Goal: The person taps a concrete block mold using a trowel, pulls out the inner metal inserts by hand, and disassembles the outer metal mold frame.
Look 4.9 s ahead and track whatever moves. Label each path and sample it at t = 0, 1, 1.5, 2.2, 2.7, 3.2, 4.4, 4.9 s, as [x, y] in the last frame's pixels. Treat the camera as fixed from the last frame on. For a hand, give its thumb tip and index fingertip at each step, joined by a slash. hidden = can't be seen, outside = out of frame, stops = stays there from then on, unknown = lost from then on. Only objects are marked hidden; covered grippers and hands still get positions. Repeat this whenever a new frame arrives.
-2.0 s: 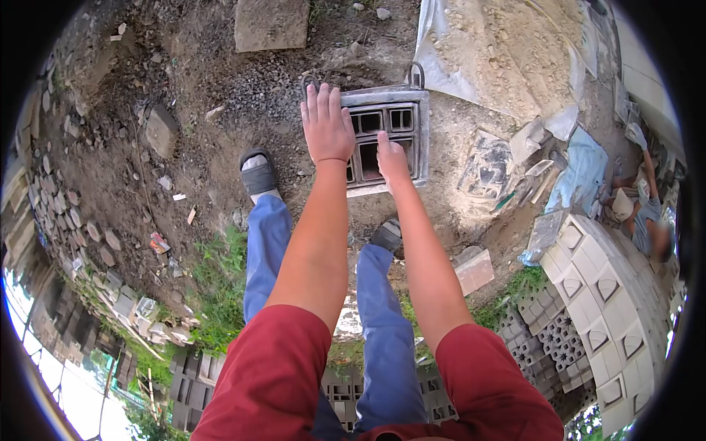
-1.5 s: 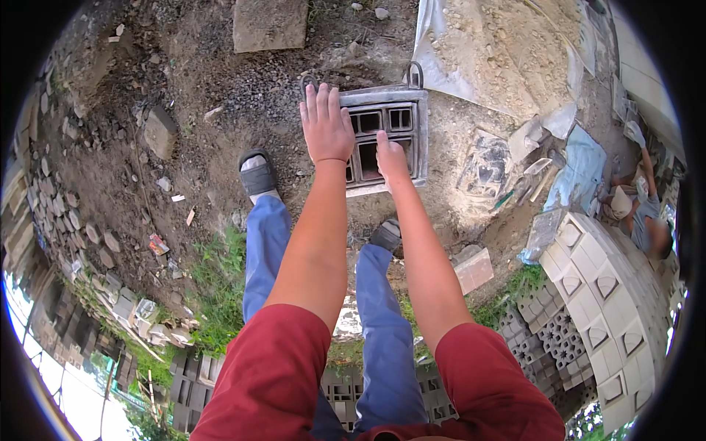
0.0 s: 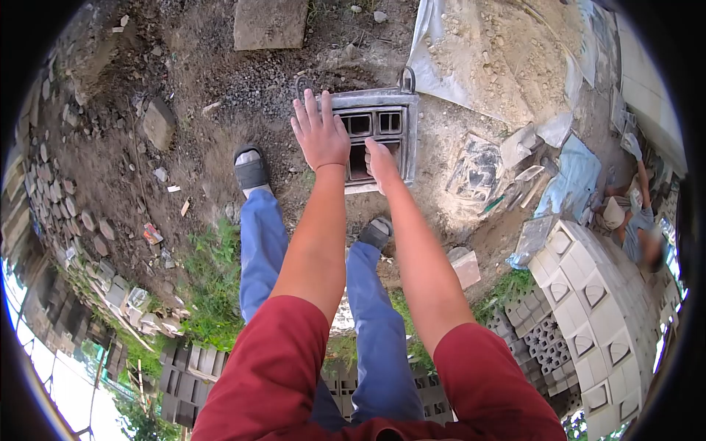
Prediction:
large metal box insert: [372, 160] [375, 164] [380, 166] [391, 170] [402, 177] [426, 203] [428, 279] [443, 281]
left hand: [336, 116]/[326, 92] [333, 117]/[327, 94] [333, 118]/[327, 94] [332, 117]/[326, 95] [332, 117]/[326, 95] [332, 119]/[328, 97] [354, 247]/[350, 228] [425, 265]/[424, 254]
right hand: [367, 138]/[366, 158] [380, 143]/[372, 159] [385, 145]/[377, 161] [395, 148]/[395, 167] [408, 154]/[411, 175] [436, 186]/[440, 206] [436, 274]/[437, 290] [460, 277]/[461, 292]

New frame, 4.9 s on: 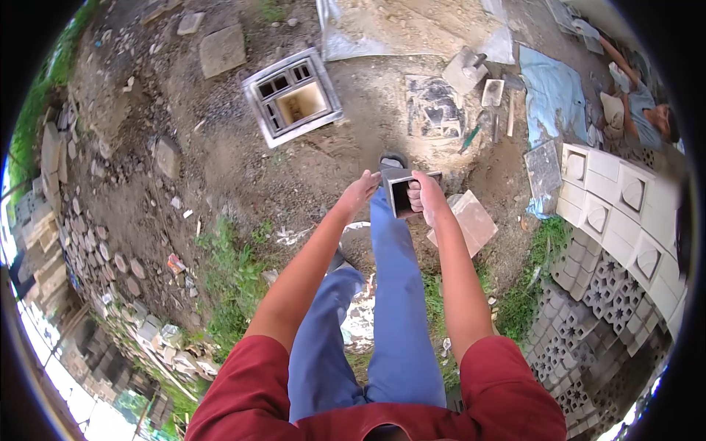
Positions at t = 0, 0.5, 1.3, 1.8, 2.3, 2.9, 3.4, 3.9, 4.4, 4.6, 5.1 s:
large metal box insert: [408, 193] [434, 131] [434, 123] [441, 120] stops
left hand: [369, 170]/[379, 174] [405, 104]/[413, 116] [379, 95]/[389, 106] [270, 106]/[273, 106] [262, 68]/[255, 62] [263, 68]/[258, 67] stops
right hand: [414, 171]/[424, 188] [441, 112]/[436, 126] [453, 113]/[448, 122] [385, 89]/[383, 93] [302, 69]/[303, 73] [289, 68]/[298, 76] [286, 80]/[301, 77] [298, 71]/[301, 75] stops

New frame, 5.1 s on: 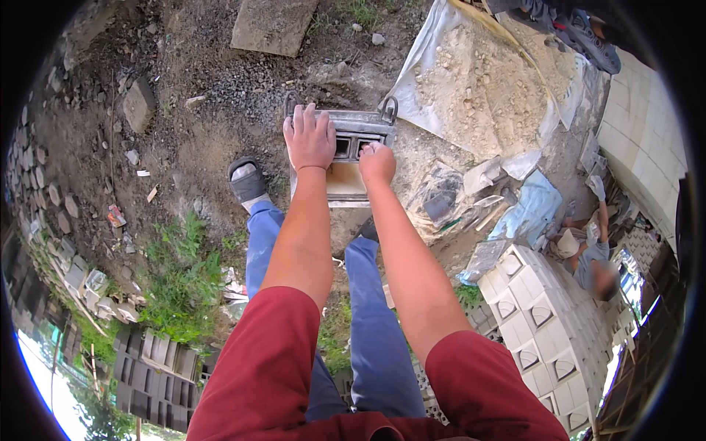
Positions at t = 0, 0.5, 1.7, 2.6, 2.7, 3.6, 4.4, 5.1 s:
small square metal insert: [367, 148] [369, 149] [369, 150] [372, 155] [371, 155] [393, 176] [422, 210] [450, 180]
right hand: [366, 147]/[365, 149] [366, 148]/[365, 151] [368, 150]/[365, 152] [372, 155]/[368, 159] [372, 155]/[368, 160] [401, 184]/[396, 187] [428, 213]/[426, 214] [459, 186]/[459, 181]

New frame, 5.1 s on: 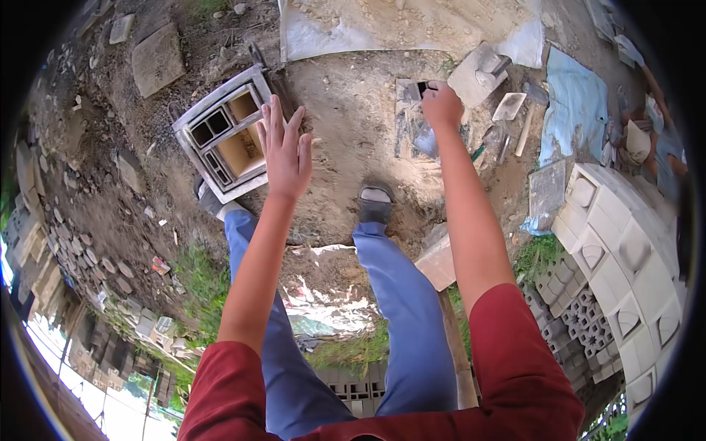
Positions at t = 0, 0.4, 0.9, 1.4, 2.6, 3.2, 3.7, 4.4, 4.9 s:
two-cell rectangular metal insert: [210, 128] [210, 128] [210, 128] [203, 130] [198, 132] [201, 133] [192, 137] [168, 150] [246, 174]
left hand: [306, 132]/[302, 108] [213, 148]/[197, 132] [171, 128]/[165, 122] [169, 128]/[178, 123] [212, 160]/[182, 153] [221, 160]/[191, 153] unknown
right hand: [428, 90]/[429, 86] [421, 97]/[425, 90] [202, 132]/[213, 122] [188, 114]/[205, 130] [186, 128]/[199, 135] [197, 126]/[202, 134] [189, 131]/[190, 137] [171, 144]/[173, 151] [251, 166]/[261, 182]

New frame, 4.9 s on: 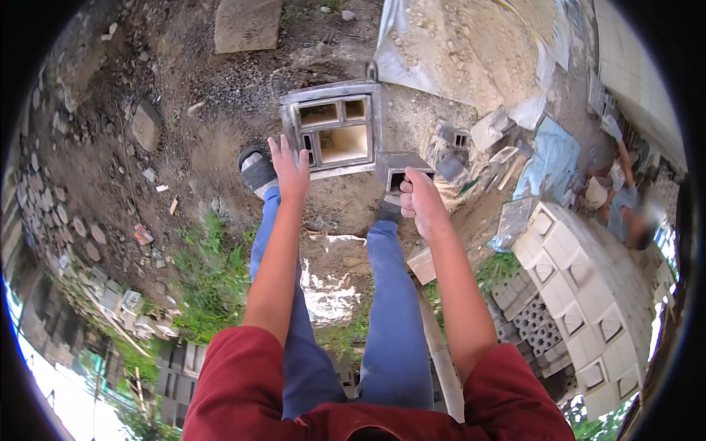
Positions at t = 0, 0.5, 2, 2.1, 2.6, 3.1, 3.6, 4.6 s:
two-cell rectangular metal insert: [403, 173] [465, 205] [475, 152] stops
left hand: [307, 152]/[281, 135] [411, 181]/[409, 161] [265, 148]/[265, 141] [263, 141]/[265, 133] [265, 128]/[269, 124] [279, 112]/[276, 101] [273, 112]/[271, 101] [248, 150]/[263, 140]
right hand: [407, 170]/[408, 180] [465, 211]/[463, 216] [349, 173]/[348, 166] [320, 172]/[320, 165] [307, 155]/[308, 145] [304, 160]/[311, 154] stops

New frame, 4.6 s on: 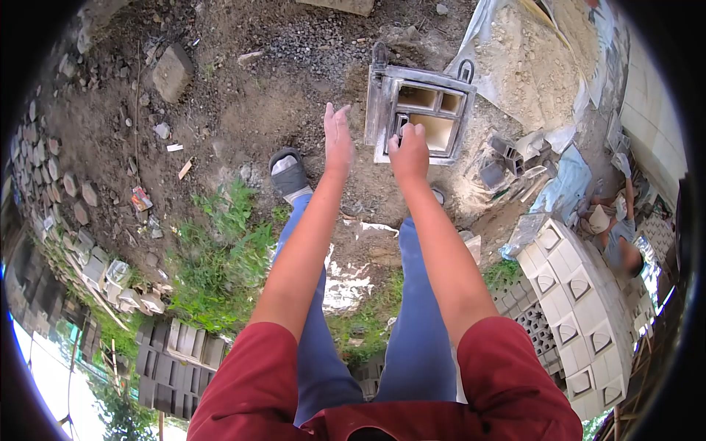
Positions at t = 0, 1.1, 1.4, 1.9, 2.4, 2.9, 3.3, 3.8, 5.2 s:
narrow flat metal insert: [399, 130] [402, 135] [403, 135] [426, 153] [502, 219] [519, 233] [513, 201] [508, 190] [508, 190]
left hand: [338, 114]/[349, 108] [341, 118]/[351, 110] [354, 123]/[365, 115] [359, 129]/[368, 122] [403, 170]/[399, 157] [489, 205]/[485, 192] [508, 205]/[506, 196] [481, 198]/[479, 188] [403, 123]/[403, 117]
right hand: [395, 137]/[405, 134] [400, 143]/[411, 141] [402, 146]/[413, 144] [427, 169]/[439, 168] [497, 229]/[504, 231] [518, 240]/[518, 240] [511, 207]/[509, 208] [504, 198]/[502, 197] [444, 121]/[443, 119]

